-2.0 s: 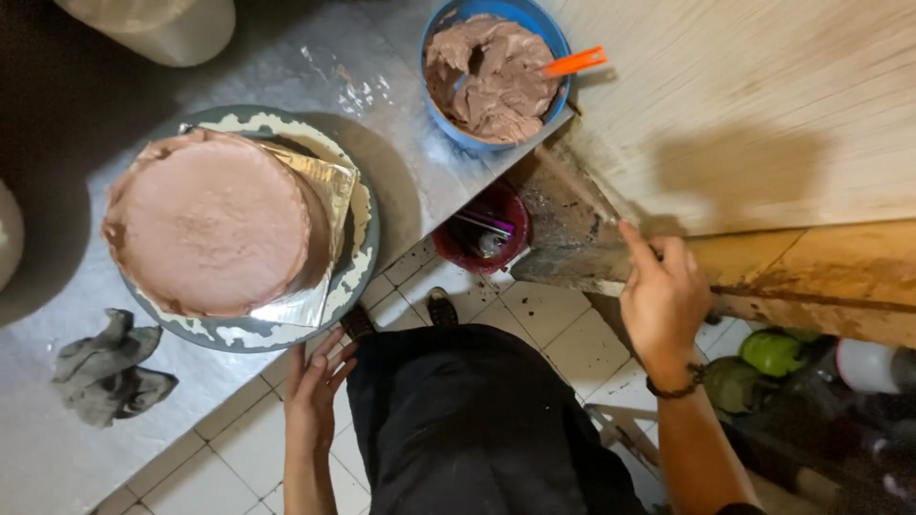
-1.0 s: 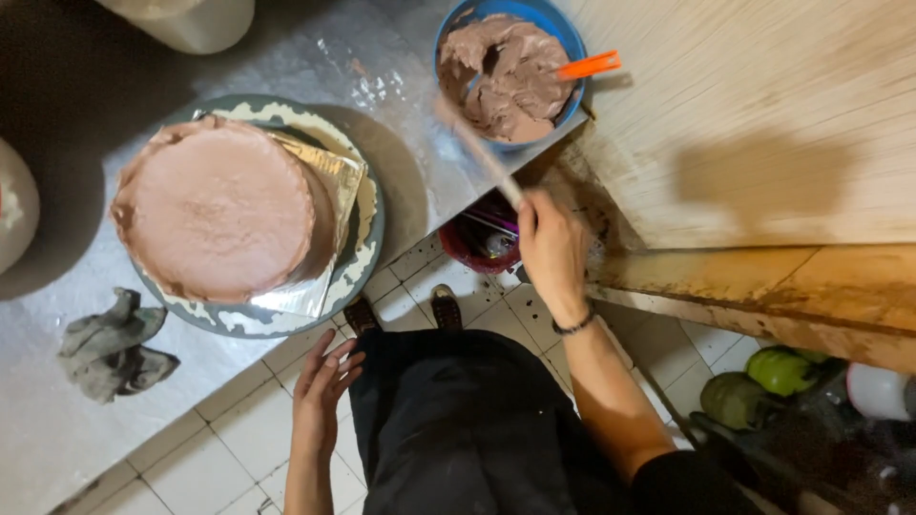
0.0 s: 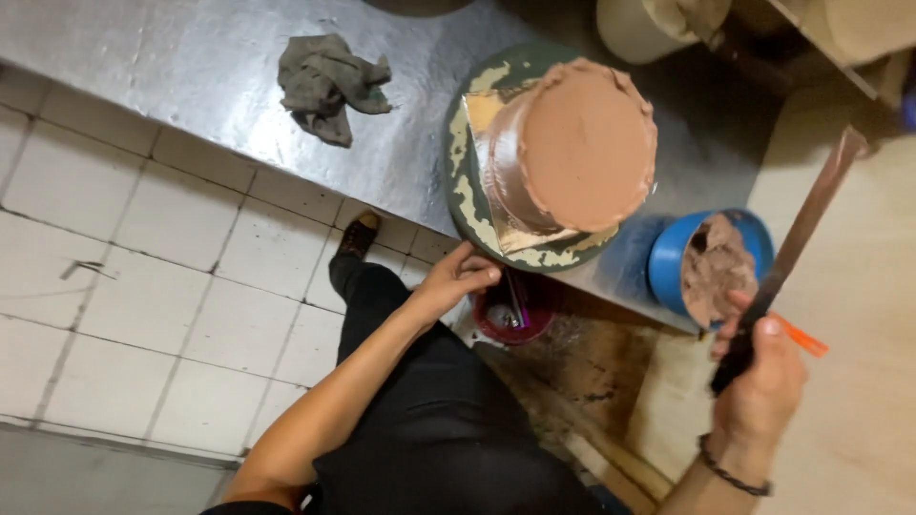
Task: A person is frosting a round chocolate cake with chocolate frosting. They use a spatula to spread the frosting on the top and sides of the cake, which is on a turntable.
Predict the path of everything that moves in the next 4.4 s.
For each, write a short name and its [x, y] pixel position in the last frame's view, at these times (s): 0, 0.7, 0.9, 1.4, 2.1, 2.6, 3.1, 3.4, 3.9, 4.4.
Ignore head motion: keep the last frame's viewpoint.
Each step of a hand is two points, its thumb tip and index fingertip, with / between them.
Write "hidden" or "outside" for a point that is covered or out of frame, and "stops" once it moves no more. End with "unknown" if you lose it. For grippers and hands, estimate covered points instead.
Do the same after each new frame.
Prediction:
long metal icing spatula with black handle: [787, 257] [530, 158] [522, 171] [536, 183] [531, 192] [532, 193] [540, 197] [546, 197] [549, 200] [542, 204]
left hand: [495, 272]/[471, 237] [524, 264]/[532, 265] [495, 248]/[509, 235] [493, 258]/[506, 239] [495, 255]/[502, 231] [457, 206]/[475, 189] [418, 179]/[434, 153] [472, 226]/[480, 201] [486, 255]/[500, 239] [481, 251]/[494, 225]
right hand: [766, 321]/[737, 298] [569, 139]/[595, 164] [564, 157]/[576, 172] [612, 179]/[563, 162] [548, 199]/[588, 192] [550, 204]/[586, 195] [583, 212]/[583, 191] [576, 217]/[597, 188] [588, 230]/[590, 188] [578, 205]/[602, 209]

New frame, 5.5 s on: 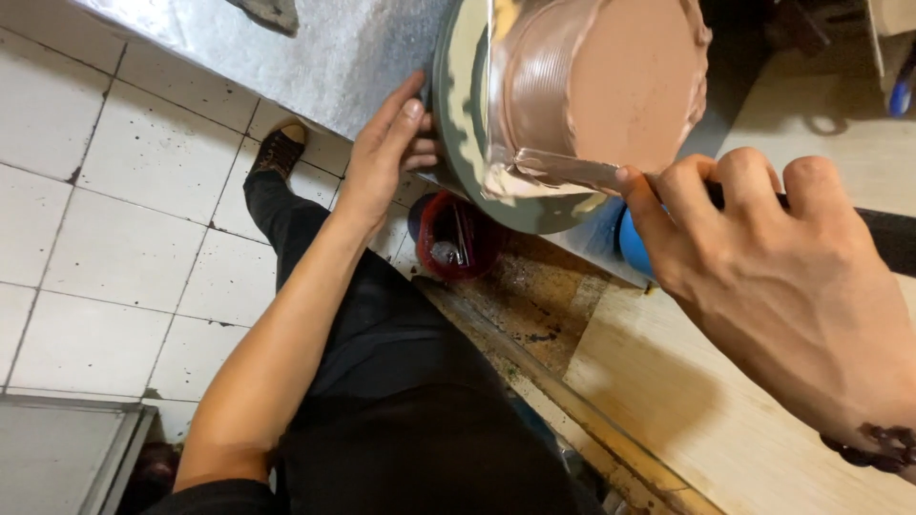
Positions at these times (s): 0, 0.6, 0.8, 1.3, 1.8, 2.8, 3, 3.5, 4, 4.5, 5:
long metal icing spatula with black handle: [613, 177] [658, 275] [664, 315] [648, 332] [609, 311] [597, 247] [596, 247] [610, 259] [615, 254] [615, 251] [639, 270]
worn green turntable with chocolate cake: [544, 97] [536, 109] [547, 101] [535, 72] [533, 80] [543, 84] [544, 84] [560, 92] [572, 91] [565, 89] [556, 95]
left hand: [415, 109]/[419, 75] [422, 142]/[413, 117] [416, 147]/[416, 120] [419, 183]/[437, 189] [428, 168]/[423, 160] [345, 164]/[355, 150] [364, 172]/[368, 157] [469, 202]/[438, 154] [431, 82]/[375, 24] [397, 119]/[360, 77] [409, 149]/[379, 108]
right hand: [661, 177]/[702, 198] [736, 287]/[688, 263] [684, 369]/[686, 334] [620, 369]/[644, 350] [612, 347]/[619, 336] [610, 267]/[609, 259] [608, 269]/[610, 260] [629, 270]/[621, 266] [635, 265]/[628, 261] [635, 267]/[632, 262] [650, 309]/[644, 301]

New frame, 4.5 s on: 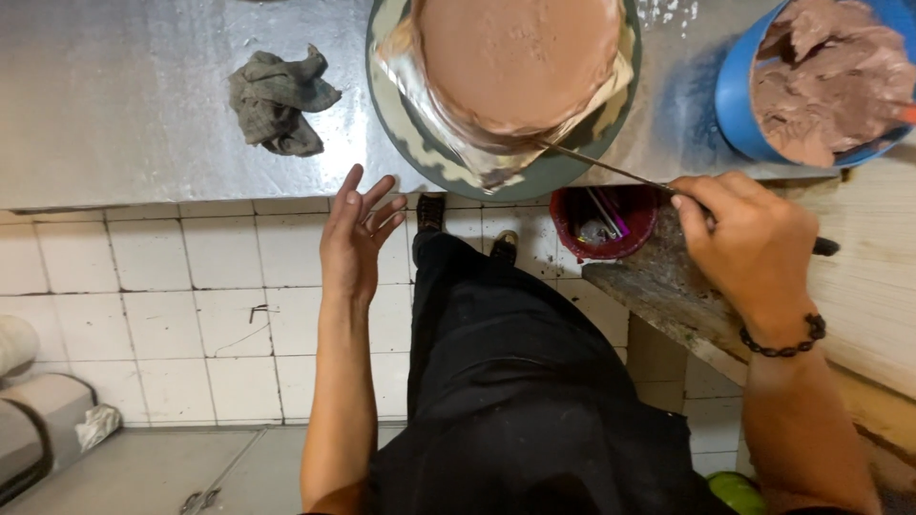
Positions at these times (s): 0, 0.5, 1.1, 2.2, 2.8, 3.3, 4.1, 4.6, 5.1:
long metal icing spatula with black handle: [651, 183] [737, 182] [830, 225] [688, 162] [653, 129] [606, 190] [608, 202] [826, 199] [735, 219]
worn green turntable with chocolate cake: [504, 72] [517, 74] [496, 54] [501, 64] [498, 71] [499, 70] [499, 67] [499, 64] [492, 62]
left hand: [354, 192]/[356, 168] [394, 199]/[389, 174] [434, 202]/[434, 190] [369, 110]/[369, 94] [382, 114]/[373, 96] [450, 209]/[456, 194] [417, 173]/[413, 154] [413, 172]/[412, 156] [403, 152]/[400, 139]
right hand: [686, 189]/[681, 185] [776, 223]/[768, 214] [822, 288]/[818, 276] [708, 221]/[707, 204] [666, 174]/[668, 149] [631, 238]/[628, 215] [636, 248]/[632, 228] [785, 273]/[825, 236] [745, 271]/[751, 252]

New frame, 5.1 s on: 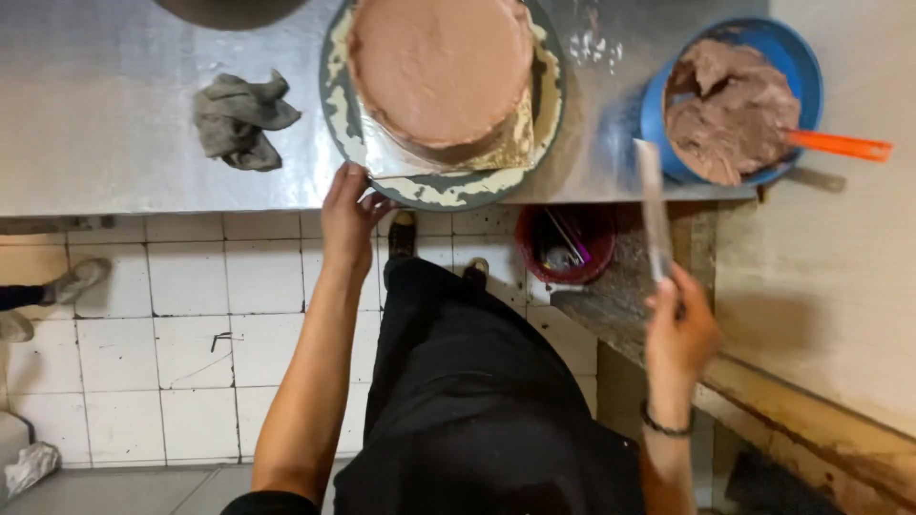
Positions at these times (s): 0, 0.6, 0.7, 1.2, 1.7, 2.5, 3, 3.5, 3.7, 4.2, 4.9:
long metal icing spatula with black handle: [657, 236] [547, 201] [546, 200] [531, 221] [516, 228] [654, 255] [589, 106] [539, 62] [521, 61] [571, 144] [711, 284]
left hand: [356, 170]/[355, 160] [433, 220]/[443, 216] [420, 209]/[422, 205] [441, 218]/[446, 216] [389, 195]/[385, 181] [409, 196]/[414, 190] [390, 192]/[389, 183] [386, 192]/[391, 183] [385, 193]/[391, 185] [385, 192]/[389, 185] [376, 186]/[381, 194]
right hand: [668, 284]/[673, 266] [568, 244]/[566, 227] [569, 247]/[569, 230] [558, 265]/[555, 247] [544, 269]/[541, 250] [655, 333]/[669, 286] [607, 201]/[605, 150] [572, 160]/[558, 108] [556, 167]/[540, 113] [579, 208]/[585, 151] [705, 362]/[718, 320]

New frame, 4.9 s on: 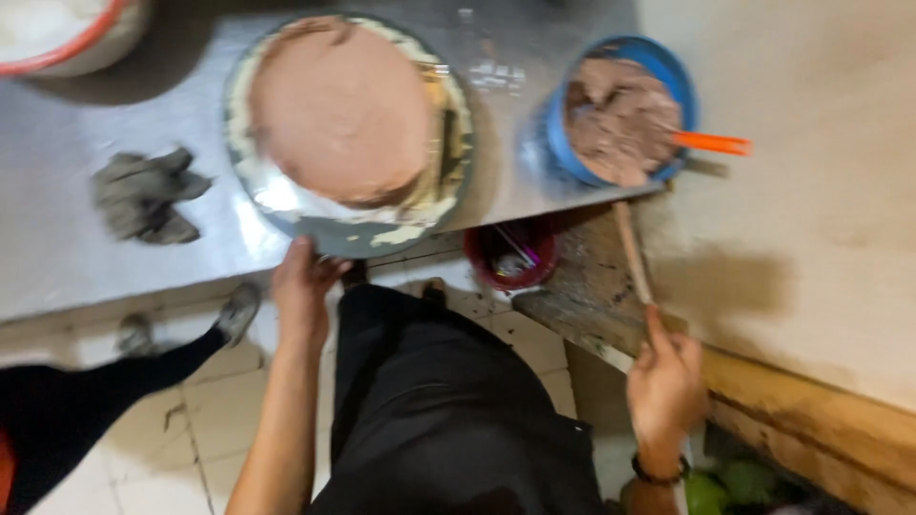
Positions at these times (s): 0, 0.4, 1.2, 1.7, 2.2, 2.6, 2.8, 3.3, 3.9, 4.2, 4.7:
long metal icing spatula with black handle: [638, 275] [579, 223] hidden hidden [560, 212] [540, 188] [504, 153] [456, 113] [409, 141] [515, 128] [566, 163]
worn green turntable with chocolate cake: [349, 137] [351, 138] [356, 139] [358, 138] [373, 145] [358, 140] [361, 140] [359, 134] [360, 140] [346, 141] [359, 136]
left hand: [304, 239]/[312, 245] [281, 234]/[296, 232] [380, 256]/[377, 245] [372, 254]/[378, 245] [377, 254]/[384, 249] [319, 243]/[327, 250] [339, 248]/[343, 242] [329, 246]/[331, 234] [333, 245]/[333, 235] [312, 246]/[324, 239] [311, 238]/[330, 235]
right hand: [647, 348]/[651, 307] [594, 296]/[594, 254] unknown

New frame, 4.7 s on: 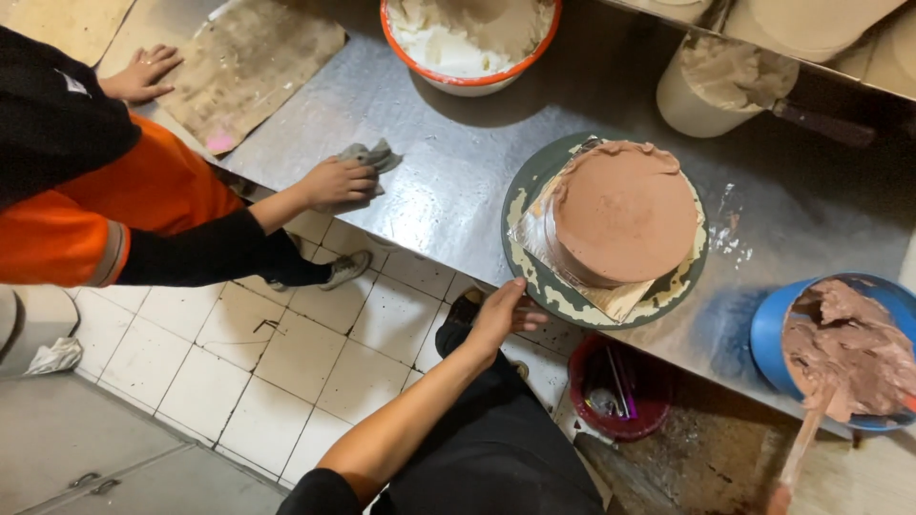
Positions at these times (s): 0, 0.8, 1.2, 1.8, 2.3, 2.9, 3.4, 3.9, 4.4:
long metal icing spatula with black handle: [780, 356] [824, 443] [789, 480] [751, 423] [729, 274] [695, 260] [625, 299] [828, 439] [778, 431]
left hand: [521, 278]/[521, 282] [506, 294]/[523, 303] [507, 279]/[529, 287] [513, 246]/[515, 238] [502, 264]/[506, 258] [502, 264]/[507, 257] [502, 268]/[507, 262] [495, 278]/[510, 278] [508, 235]/[513, 235]

